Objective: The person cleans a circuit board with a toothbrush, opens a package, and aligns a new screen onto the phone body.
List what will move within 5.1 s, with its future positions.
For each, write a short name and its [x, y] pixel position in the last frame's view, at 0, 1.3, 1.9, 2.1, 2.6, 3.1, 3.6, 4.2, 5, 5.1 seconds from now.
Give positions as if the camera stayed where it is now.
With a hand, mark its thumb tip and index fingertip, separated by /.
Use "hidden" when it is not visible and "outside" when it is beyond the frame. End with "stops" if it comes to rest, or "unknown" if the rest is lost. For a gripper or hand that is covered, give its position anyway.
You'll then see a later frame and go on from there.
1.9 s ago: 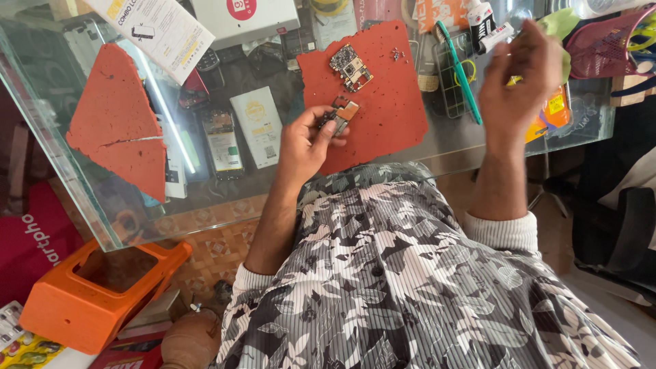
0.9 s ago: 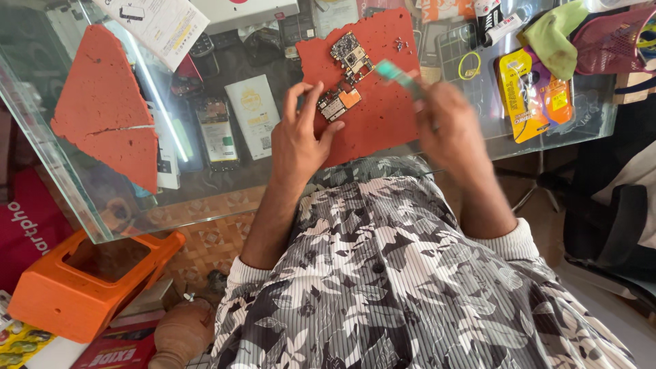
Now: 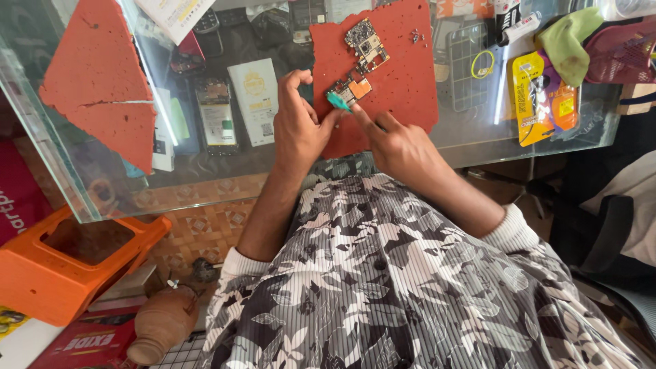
teal toothbrush: [359, 116] [379, 107] [359, 106] [378, 106] [370, 123] [450, 84] [486, 53] stops
circuit board with copper patch: [350, 92] [346, 94] [346, 94] [345, 97] [348, 95] [342, 97] [331, 64] [315, 81] hidden hidden
dark circuit board with silver shields: [366, 45] [366, 45] [366, 45] [366, 45] [366, 45] [366, 45] [366, 45] [336, 60] [215, 90] [219, 89]
left hand: [346, 113]/[307, 72] [345, 118]/[317, 71] [343, 115]/[315, 70] [343, 115]/[330, 83] [346, 112]/[338, 89] [341, 103]/[329, 97] [323, 68]/[318, 52] [292, 82]/[301, 59] [232, 79]/[205, 64] [233, 78]/[211, 61]
right hand: [376, 139]/[355, 103] [390, 136]/[376, 100] [376, 132]/[360, 95] [387, 132]/[375, 94] [387, 148]/[374, 113] [455, 109]/[453, 91] [395, 76]/[409, 47] [350, 75]/[359, 61] [449, 181]/[457, 175] [442, 150]/[446, 137]

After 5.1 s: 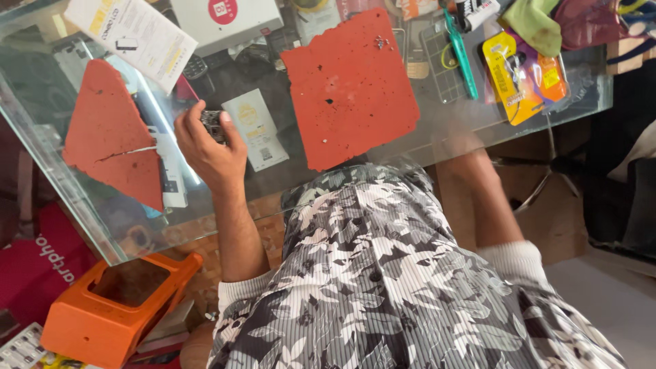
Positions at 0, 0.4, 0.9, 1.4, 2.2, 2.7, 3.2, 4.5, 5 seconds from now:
dark circuit board with silver shields: [212, 125] [218, 115] [224, 114] [222, 111] [209, 117] stops
orange and white Mercury package: [418, 7] [418, 7] outside [432, 35] [409, 112] [359, 124] [373, 112] [340, 106] [281, 86]
pink-framed phone body with screen: hidden hidden hidden hidden hidden hidden [403, 85] [442, 63] [435, 65]
left hand: [224, 113]/[202, 102] [231, 103]/[208, 89] [233, 107]/[208, 95] [230, 104]/[210, 94] [401, 162]/[361, 79] [376, 132]/[369, 81] [362, 145]/[364, 78] [325, 137]/[310, 72] [307, 113]/[246, 75]
right hand: [436, 144]/[438, 130] [427, 6]/outside outside [442, 65]/[441, 60] [418, 144]/[424, 129] [398, 132]/[399, 116] [406, 101]/[404, 106] [496, 43]/[484, 50] [504, 39]/[479, 41]

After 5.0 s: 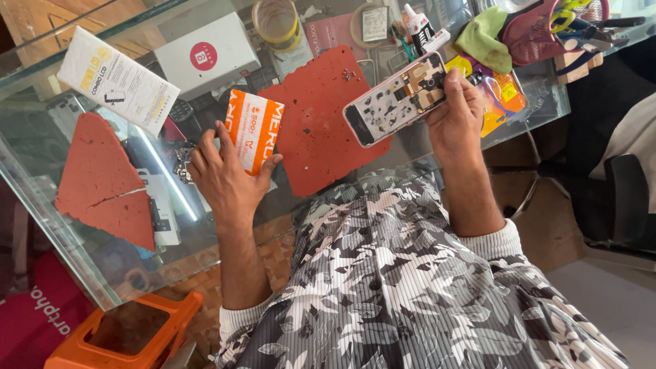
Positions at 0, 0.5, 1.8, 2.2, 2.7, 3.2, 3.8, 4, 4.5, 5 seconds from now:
pink-framed phone body with screen: [398, 99] [361, 124] [353, 104] [350, 104] [343, 106] [347, 107] [349, 107] [348, 108] [359, 104] [367, 117]
left hand: [281, 153]/[219, 124] [361, 139]/[365, 116] [339, 116]/[333, 91] [331, 115]/[329, 91] [343, 115]/[335, 93] [326, 112]/[332, 87] [347, 122]/[334, 85] [340, 118]/[335, 87] [342, 133]/[348, 93] [344, 125]/[345, 96]
right hand: [458, 73]/[435, 76] [373, 81]/[372, 79] [362, 136]/[368, 99] [361, 136]/[376, 93] [355, 139]/[369, 99] [359, 137]/[372, 94] [366, 128]/[370, 103] [367, 126]/[370, 104] [366, 145]/[370, 89] [380, 148]/[347, 132]

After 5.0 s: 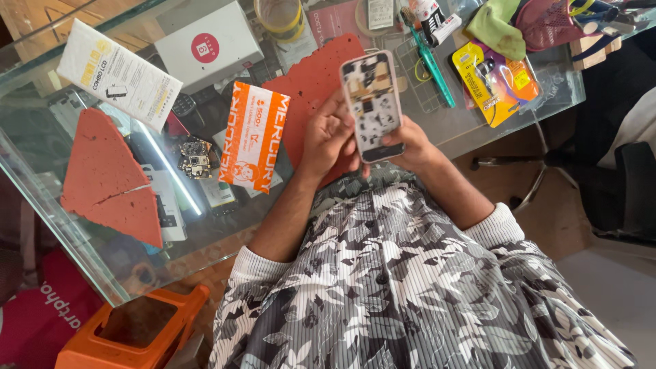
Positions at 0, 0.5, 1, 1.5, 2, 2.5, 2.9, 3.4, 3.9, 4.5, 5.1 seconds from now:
pink-framed phone body with screen: [373, 107] [351, 108] [349, 108] [347, 108] [347, 105] [351, 104] [332, 119] [346, 125] [351, 127] [349, 130] [346, 130]
left hand: [350, 115]/[350, 86] [344, 107]/[349, 96] [343, 110]/[346, 95] [342, 111]/[343, 96] [340, 110]/[342, 92] [314, 106]/[339, 80] [315, 100]/[338, 96] [333, 106]/[344, 96] [355, 120]/[353, 111] [355, 122]/[352, 111] [353, 124]/[350, 112]
right hand: [386, 138]/[353, 122] [362, 141]/[355, 136] [360, 142]/[356, 135] [358, 140]/[353, 135] [360, 138]/[355, 128] [363, 134]/[357, 121] [392, 127]/[378, 143] [386, 119]/[375, 115] [376, 114]/[371, 118] stops

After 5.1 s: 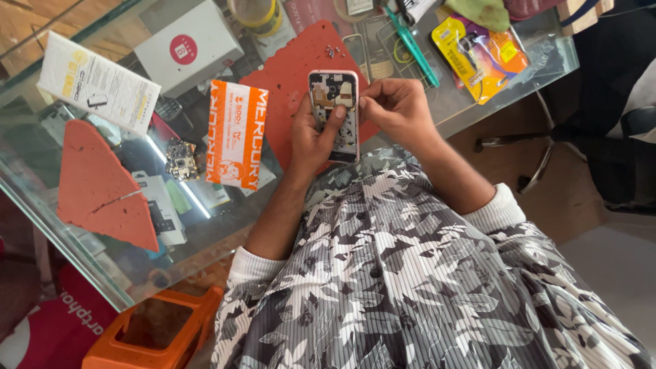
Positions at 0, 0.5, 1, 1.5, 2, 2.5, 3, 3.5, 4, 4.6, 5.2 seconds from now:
pink-framed phone body with screen: [334, 116] [358, 120] [403, 98] [455, 10] outside outside outside outside outside outside outside
left hand: [341, 109]/[337, 97] [382, 142]/[364, 93] [384, 93]/[410, 41] [480, 43]/[459, 8] outside outside outside outside outside outside outside
right hand: [361, 100]/[359, 103] [384, 111]/[382, 111] [428, 93]/[422, 79] outside unknown

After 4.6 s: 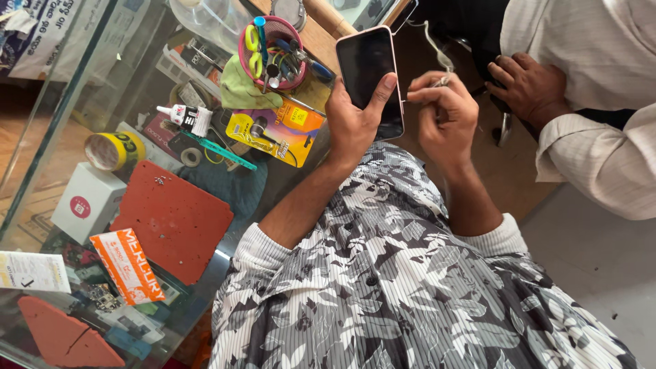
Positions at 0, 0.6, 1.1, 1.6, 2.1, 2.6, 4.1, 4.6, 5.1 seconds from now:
pink-framed phone body with screen: [370, 83] [364, 89] [370, 95] [349, 102] [348, 112] [350, 117] [235, 222] [210, 231] [230, 223]
SIM ejector pin on white cord: [430, 89] [404, 68] hidden hidden hidden hidden hidden hidden hidden
small pink SIM tray: hidden hidden [397, 112] [414, 95] [440, 66] [439, 74] [268, 227] hidden hidden
left hand: [392, 80]/[376, 76] [387, 86]/[367, 81] [394, 96]/[371, 86] [369, 97]/[354, 91] [364, 109]/[355, 102] [365, 117]/[358, 109] [257, 212]/[235, 211] [225, 224]/[213, 214] [205, 233]/[222, 199]
right hand: [425, 97]/[416, 94] [408, 110]/[409, 100] [399, 116]/[401, 121] [430, 93]/[429, 100] [447, 74]/[445, 68] [446, 82]/[442, 85] [275, 229]/[274, 228] [245, 238]/[236, 228] [238, 193]/[219, 204]

